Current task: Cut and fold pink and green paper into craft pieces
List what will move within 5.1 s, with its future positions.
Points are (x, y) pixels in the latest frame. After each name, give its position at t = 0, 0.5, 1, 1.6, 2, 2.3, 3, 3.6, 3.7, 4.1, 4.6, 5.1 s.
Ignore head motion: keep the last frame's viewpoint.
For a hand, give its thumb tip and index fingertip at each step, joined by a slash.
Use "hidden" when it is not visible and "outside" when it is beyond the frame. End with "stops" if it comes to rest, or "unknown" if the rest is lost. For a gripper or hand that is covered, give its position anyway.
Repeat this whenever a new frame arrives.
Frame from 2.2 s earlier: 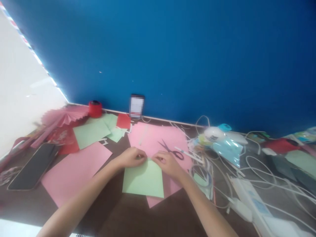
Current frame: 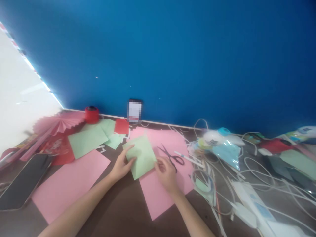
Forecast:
light green paper sheet: (140, 156) (139, 155) (147, 160) (148, 179) (149, 184) (150, 185) (143, 173) (141, 178) stops
left hand: (135, 157)/(132, 145) (134, 158)/(137, 157) (133, 156)/(133, 146) (145, 156)/(145, 159) (146, 159)/(147, 161) (148, 158)/(148, 160) (142, 150)/(144, 147) (144, 152)/(147, 151) (145, 152)/(147, 154) (145, 153)/(147, 157) stops
right hand: (156, 162)/(155, 159) (155, 167)/(155, 161) (168, 159)/(163, 158) (158, 158)/(157, 153) (154, 158)/(152, 158) (153, 156)/(150, 157) (153, 158)/(151, 155) (149, 152)/(148, 152) stops

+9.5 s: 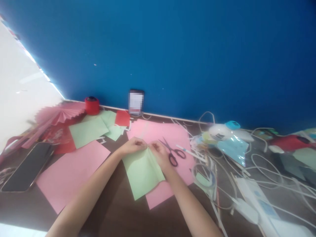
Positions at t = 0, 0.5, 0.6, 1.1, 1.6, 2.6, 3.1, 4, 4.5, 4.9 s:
light green paper sheet: (142, 171) (142, 171) (142, 171) (142, 169) (141, 169) (141, 168) (141, 167) (147, 149) (146, 145) (143, 138)
left hand: (147, 147)/(147, 148) (147, 146)/(147, 148) (146, 146)/(146, 148) (148, 148)/(145, 150) (148, 149)/(145, 151) (146, 150)/(145, 151) (147, 150)/(145, 150) (139, 140)/(142, 132) (139, 138)/(140, 133) (135, 135)/(135, 127)
right hand: (149, 145)/(150, 146) (149, 145)/(150, 146) (149, 145)/(150, 145) (149, 145)/(149, 146) (148, 147)/(149, 147) (148, 147)/(149, 148) (149, 146)/(150, 148) (160, 141)/(160, 140) (162, 141)/(159, 140) (159, 143)/(159, 138)

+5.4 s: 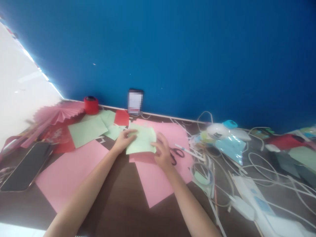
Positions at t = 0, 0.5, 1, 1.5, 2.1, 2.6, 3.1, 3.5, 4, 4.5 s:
light green paper sheet: (142, 140) (140, 162) (137, 167) (140, 168) (142, 169) (144, 169) (145, 169) (146, 168) stops
left hand: (136, 135)/(137, 131) (145, 142)/(148, 139) (144, 146)/(145, 150) (146, 144)/(148, 149) (146, 144)/(148, 149) (148, 143)/(149, 148) (149, 142)/(149, 147) (148, 141)/(149, 146) (149, 143)/(147, 147) (148, 141)/(146, 145)
right hand: (156, 148)/(151, 144) (147, 147)/(149, 148) (149, 145)/(148, 146) (151, 144)/(149, 145) stops

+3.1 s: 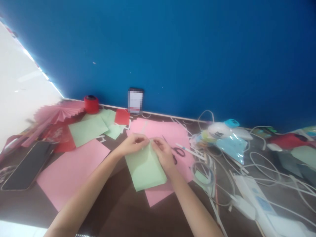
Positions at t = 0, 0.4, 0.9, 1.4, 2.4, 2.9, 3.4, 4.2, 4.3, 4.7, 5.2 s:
light green paper sheet: (146, 168) (147, 167) (147, 165) (147, 165) (144, 164) (144, 163) (144, 161) (141, 159) (140, 158) stops
left hand: (149, 141)/(149, 146) (149, 140)/(149, 145) (150, 142)/(148, 146) (148, 141)/(146, 144) (148, 146)/(147, 146) (147, 144)/(146, 144) (147, 145)/(146, 143) (143, 143)/(143, 140) (143, 143)/(142, 139) (140, 148)/(141, 138) (139, 147)/(139, 138)

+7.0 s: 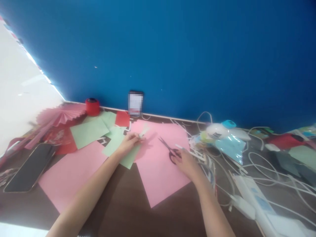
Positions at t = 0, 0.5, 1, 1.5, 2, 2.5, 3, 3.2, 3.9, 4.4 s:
black-handled scissors: hidden (160, 147) (150, 149) (151, 148) (150, 151) (149, 152) stops
narrow green paper strip: (142, 134) (144, 133) (146, 139) (148, 142) (147, 145) stops
left hand: (140, 137)/(137, 138) (142, 140)/(142, 134) (146, 145)/(148, 137) (148, 147)/(150, 140) (146, 144)/(146, 143) (145, 143)/(146, 140) (145, 144)/(146, 138) (145, 144)/(146, 139) (145, 145)/(144, 135) (145, 145)/(144, 133)

